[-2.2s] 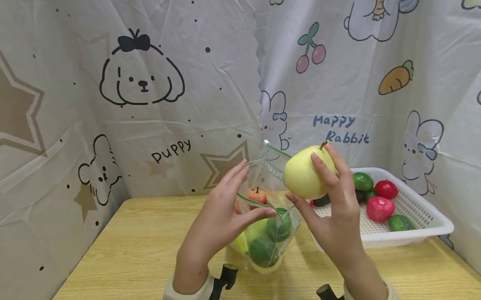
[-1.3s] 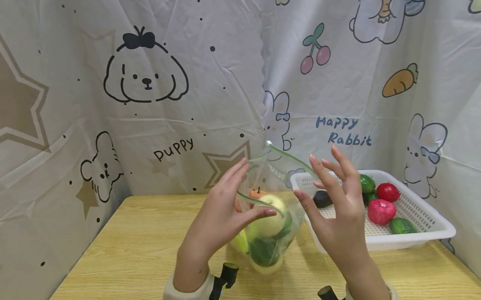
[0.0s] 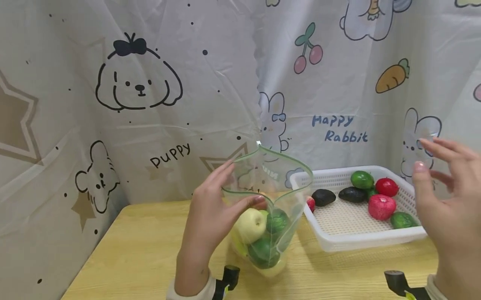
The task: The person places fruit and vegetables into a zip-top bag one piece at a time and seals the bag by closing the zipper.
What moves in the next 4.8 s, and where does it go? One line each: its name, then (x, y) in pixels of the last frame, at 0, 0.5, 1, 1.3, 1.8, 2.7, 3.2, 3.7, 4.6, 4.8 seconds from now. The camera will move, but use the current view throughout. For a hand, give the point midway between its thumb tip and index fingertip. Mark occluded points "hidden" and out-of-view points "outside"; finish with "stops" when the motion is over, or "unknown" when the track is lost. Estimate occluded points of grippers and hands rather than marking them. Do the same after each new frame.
round green lime: (362, 179) (362, 179) (356, 184) (348, 201) (333, 169) (283, 146) (263, 182) (270, 225) stops
right hand: (394, 154) (350, 154) (342, 181) (332, 199) (317, 173) (264, 149) (256, 157) (272, 146) (368, 201) (369, 206)

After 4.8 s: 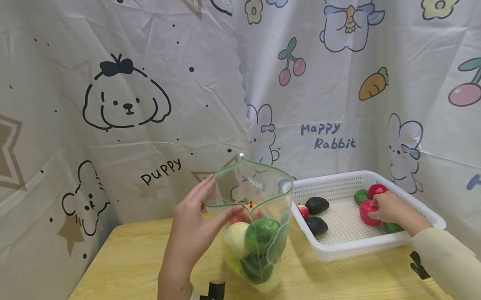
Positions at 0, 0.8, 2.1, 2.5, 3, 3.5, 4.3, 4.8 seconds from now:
pink dragon fruit: (371, 212) (350, 218) (345, 217) (335, 196) (309, 152) (276, 161) (249, 212) (249, 212)
right hand: (359, 210) (338, 216) (334, 216) (324, 197) (304, 161) (271, 170) (253, 179) (265, 176)

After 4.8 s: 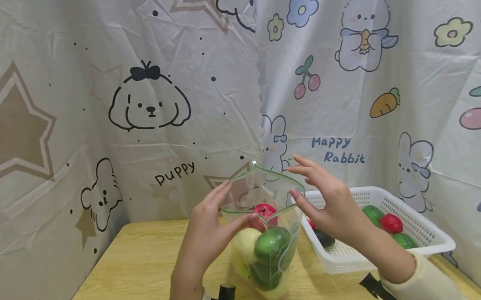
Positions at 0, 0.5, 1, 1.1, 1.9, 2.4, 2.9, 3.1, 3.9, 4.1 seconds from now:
green avocado: (404, 241) (404, 241) (404, 241) (397, 240) (369, 234) (337, 186) (299, 162) (282, 168) (273, 169) (272, 191)
right hand: (285, 182) (326, 182) (372, 229) (376, 234) (350, 237) (318, 185) (281, 161) (271, 164) (261, 168) (261, 166)

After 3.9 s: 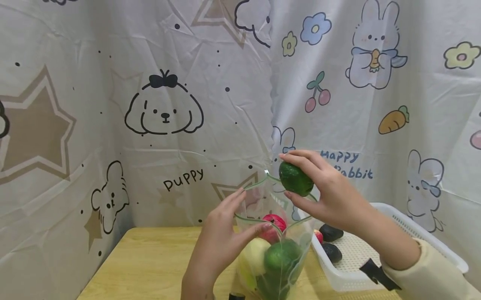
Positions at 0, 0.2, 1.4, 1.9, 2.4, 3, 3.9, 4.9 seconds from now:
green avocado: (296, 177) (293, 199) (301, 233) stops
small red fruit: (407, 237) (407, 237) (407, 237) (398, 244) (392, 252) (390, 252) (373, 229) (308, 170)
right hand: (277, 176) (277, 175) (352, 184) (374, 235) (370, 249) (370, 252) (353, 230) (287, 170)

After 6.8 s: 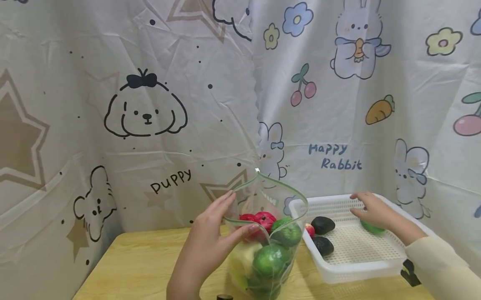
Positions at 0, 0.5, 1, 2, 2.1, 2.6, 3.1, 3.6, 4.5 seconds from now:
green avocado: (372, 225) (371, 222) (372, 227) (371, 242) (369, 243) (341, 194) (328, 186) (306, 189) (273, 215)
right hand: (341, 201) (359, 219) (359, 221) (353, 240) (352, 241) (327, 188) (322, 189) (305, 194) (312, 204)

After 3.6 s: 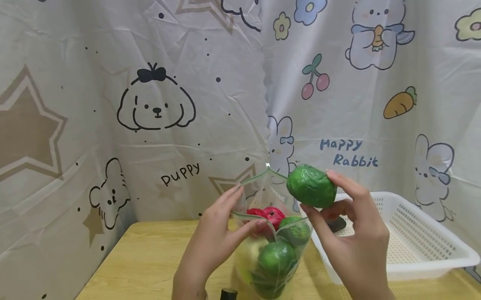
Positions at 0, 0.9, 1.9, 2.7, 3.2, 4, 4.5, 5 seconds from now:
green avocado: (311, 186) (277, 211) stops
black avocado: (331, 245) (331, 245) (326, 244) (330, 254) (335, 236) (332, 186) (301, 194) (255, 242)
right hand: (309, 191) (319, 202) (312, 245) (320, 257) (319, 237) (318, 185) (292, 192) (292, 196)

